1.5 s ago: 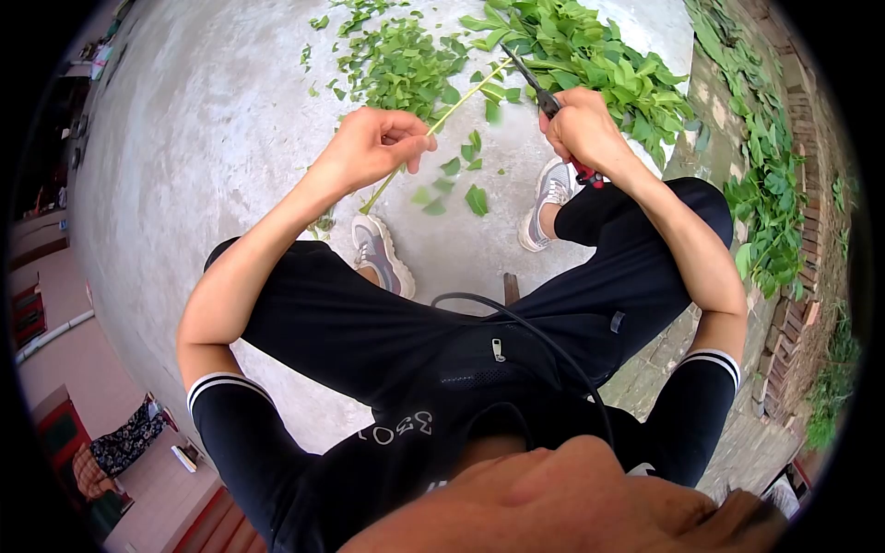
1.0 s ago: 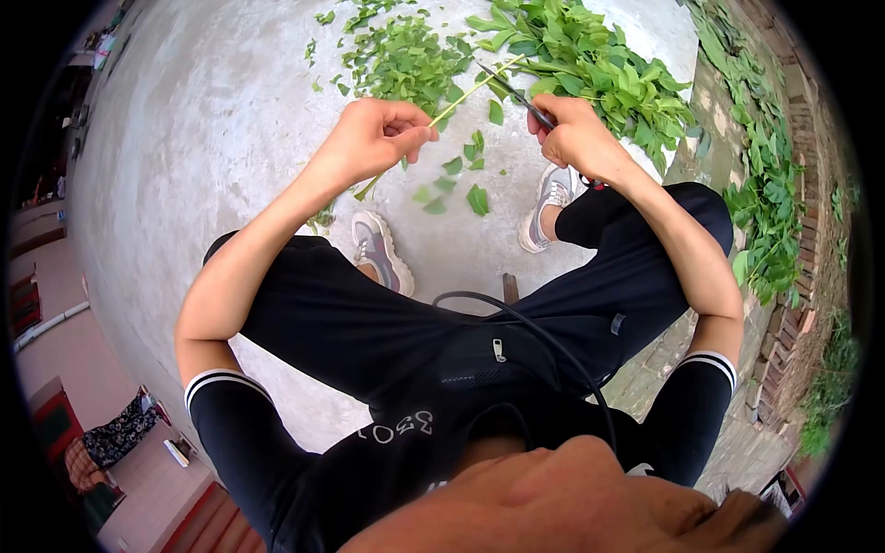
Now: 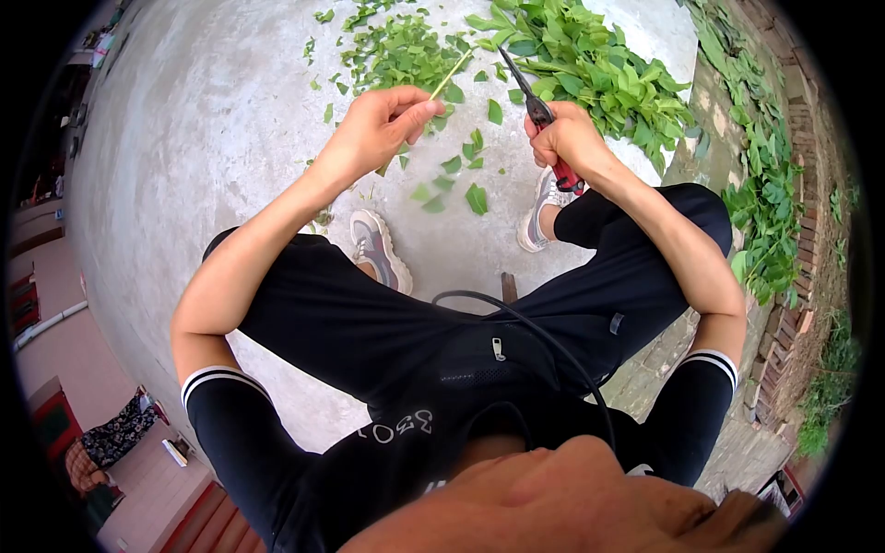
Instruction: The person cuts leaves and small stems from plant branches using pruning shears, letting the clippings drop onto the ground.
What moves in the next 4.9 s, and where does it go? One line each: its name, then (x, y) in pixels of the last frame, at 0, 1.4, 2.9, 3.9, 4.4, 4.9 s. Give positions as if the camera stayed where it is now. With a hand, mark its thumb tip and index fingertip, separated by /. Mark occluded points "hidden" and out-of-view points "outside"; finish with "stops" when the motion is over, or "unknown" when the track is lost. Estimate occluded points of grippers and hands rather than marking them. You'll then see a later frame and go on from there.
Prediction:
red-handled pruning shears: (542, 116) (516, 138) (515, 140) (642, 59) (682, 65) (647, 46)
bare green stem: (430, 101) (437, 104) (452, 105) hidden hidden hidden
left hand: (435, 109)/(442, 116) (441, 109)/(452, 116) (453, 105)/(446, 110) (418, 118)/(424, 110) (451, 191)/(452, 192) (433, 93)/(384, 87)
right hand: (541, 153)/(536, 140) (526, 176)/(510, 158) (526, 175)/(523, 169) (629, 103)/(615, 73) (679, 107)/(655, 71) (662, 89)/(626, 58)

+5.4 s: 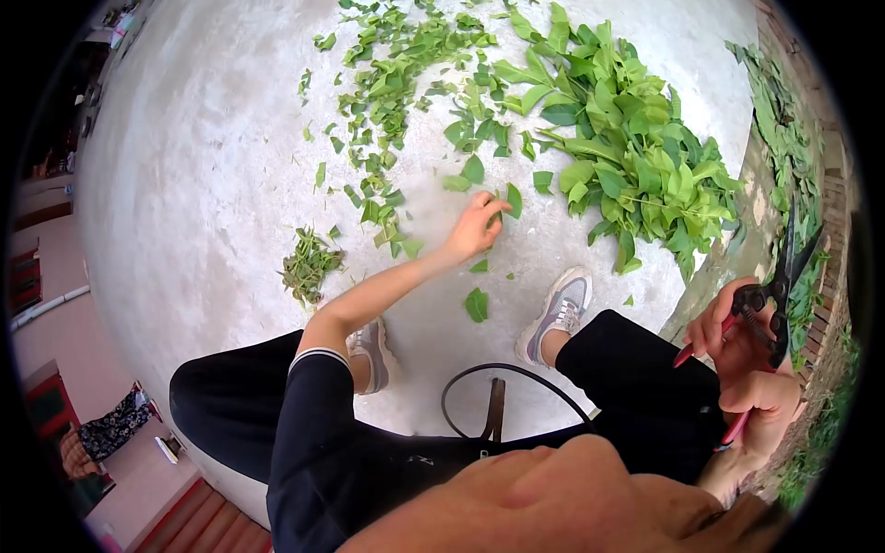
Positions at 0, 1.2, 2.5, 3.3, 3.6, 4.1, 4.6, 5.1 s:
red-handled pruning shears: (761, 311) (787, 358) (818, 430) (814, 411) (824, 432) (819, 422) (817, 416) (815, 446)
large leafy branch: (629, 138) (629, 138) (742, 200) (677, 265) (716, 221) (678, 198) stops
left hand: (495, 226)/(507, 209) (463, 130)/(465, 109) (749, 177)/(745, 169) (631, 245)/(612, 265) (594, 254)/(586, 283) (615, 234)/(603, 209) (605, 266)/(612, 252) (595, 274)/(595, 268)
right hand: (736, 408)/(725, 303) (755, 440)/(753, 357) (788, 449)/(805, 414) (794, 420)/(802, 398) (806, 437)/(817, 418) (796, 443)/(812, 394) (794, 453)/(807, 377) (795, 475)/(813, 426)

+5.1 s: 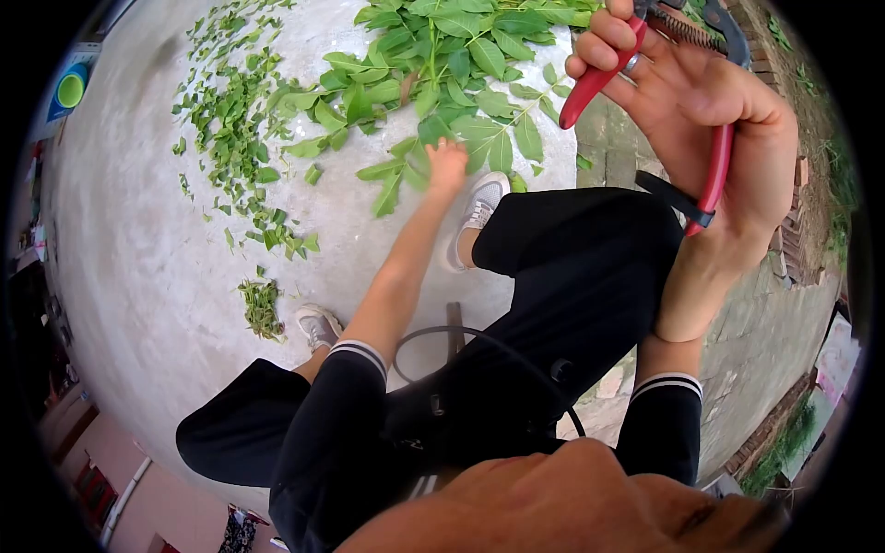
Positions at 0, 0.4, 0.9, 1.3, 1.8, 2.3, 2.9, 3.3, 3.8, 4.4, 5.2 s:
red-handled pruning shears: (684, 28) (681, 55) (669, 60) (680, 72) (688, 91) (715, 99) (715, 116) (704, 104) (644, 55) (352, 266) (342, 270)
small bunch of loose leaves: hidden hidden hidden hidden (531, 178) (534, 174) (501, 162) (540, 183) (472, 158) (212, 279) (225, 303)
left hand: (462, 160)/(458, 156) (448, 174)/(452, 156) (434, 168)/(431, 152) (523, 187)/(524, 173) (527, 181)/(538, 175) (528, 176)/(536, 165) (508, 168)/(508, 159) (543, 191)/(547, 178) (481, 164)/(471, 148) (217, 298)/(199, 283) (240, 320)/(232, 296)
right hand: (722, 110)/(631, 13) (726, 108)/(648, 26) (685, 92)/(648, 56) (719, 106)/(668, 50) (708, 108)/(667, 63) (736, 130)/(694, 75) (743, 135)/(707, 83) (738, 137)/(679, 67) (633, 105)/(595, 54) (387, 300)/(346, 271) (362, 296)/(338, 271)

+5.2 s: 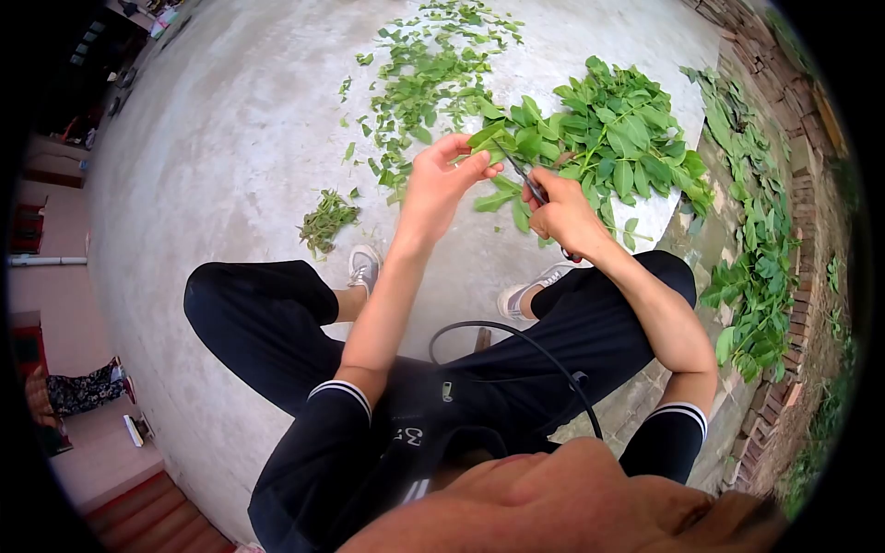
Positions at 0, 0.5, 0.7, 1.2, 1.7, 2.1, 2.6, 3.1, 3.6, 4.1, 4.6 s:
red-handled pruning shears: (541, 196) (533, 194) (520, 186) (513, 167) (674, 114) (687, 116) (666, 99) (531, 142) (538, 127) (511, 129) (519, 132)
long stem with paired leaves: (579, 221) (579, 221) (579, 221) (579, 221) (579, 221) (568, 218) (529, 136) (360, 60) (378, 74) (420, 99) (426, 109)
small bunch of loose leaves: (485, 140) (493, 141) (483, 140) (422, 152) hidden hidden hidden hidden hidden hidden hidden
left hand: (489, 154)/(488, 142) (489, 154)/(481, 148) (478, 152)/(472, 146) (421, 156)/(417, 153) (549, 216)/(556, 214) (573, 233)/(576, 228) (519, 158)/(518, 151) (358, 114)/(336, 115) (347, 122)/(342, 117) (370, 137)/(367, 130) (377, 148)/(376, 141)
right hand: (539, 219)/(534, 197) (532, 211)/(528, 203) (523, 197)/(521, 204) (521, 193)/(510, 183) (670, 127)/(657, 107) (686, 126)/(677, 108) (645, 117)/(636, 95) (532, 197)/(497, 154) (533, 170)/(510, 129) (518, 182)/(479, 143) (521, 183)/(490, 148)

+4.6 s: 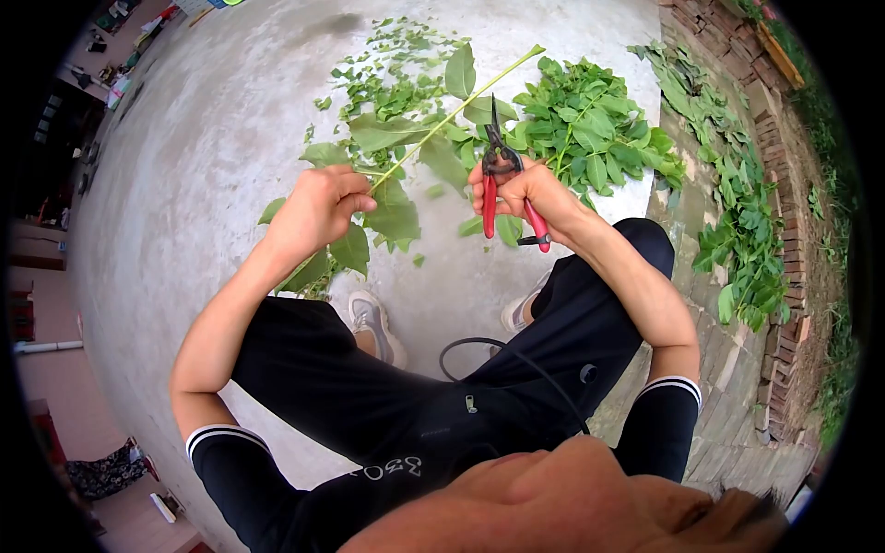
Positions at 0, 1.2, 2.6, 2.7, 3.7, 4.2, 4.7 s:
red-handled pruning shears: (502, 162) (487, 175) (526, 188) (526, 189) (522, 203) (522, 206) (515, 211)
long stem with paired leaves: (408, 155) (394, 155) (371, 155) (373, 158) (378, 184) (373, 190) (366, 188)
left hand: (368, 203)/(365, 195) (360, 197)/(356, 190) (306, 177)/(321, 167) (310, 181)/(323, 168) (321, 192)/(333, 176) (324, 195)/(326, 189) (315, 192)/(318, 189)
right hand: (514, 211)/(477, 182) (509, 226)/(465, 199) (539, 219)/(525, 201) (540, 219)/(525, 201) (543, 236)/(525, 224) (545, 237)/(538, 228) (536, 240)/(525, 223)

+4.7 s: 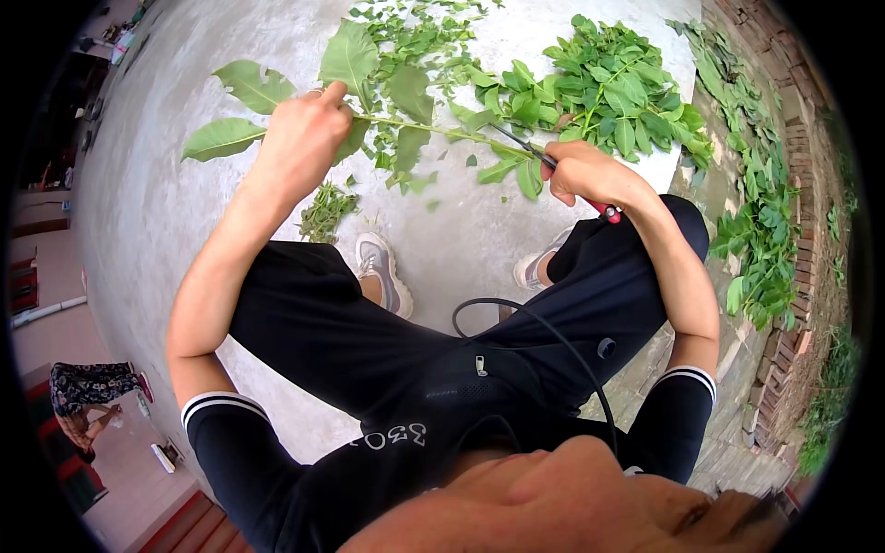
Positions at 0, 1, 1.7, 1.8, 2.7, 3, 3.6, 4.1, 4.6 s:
red-handled pruning shears: (549, 162) (550, 165) (552, 127) (557, 119) (490, 101) (470, 82) (494, 67) (491, 74) (508, 70)
long stem with paired leaves: (386, 122) hidden (384, 127) (379, 124) (355, 3) outside outside outside outside
right hand: (570, 196)/(558, 177) (568, 196)/(563, 180) (557, 153)/(563, 158) (551, 141)/(549, 131) (435, 115)/(461, 109) (432, 97)/(451, 96) (493, 103)/(485, 100) (496, 113)/(473, 95) (510, 105)/(495, 94)

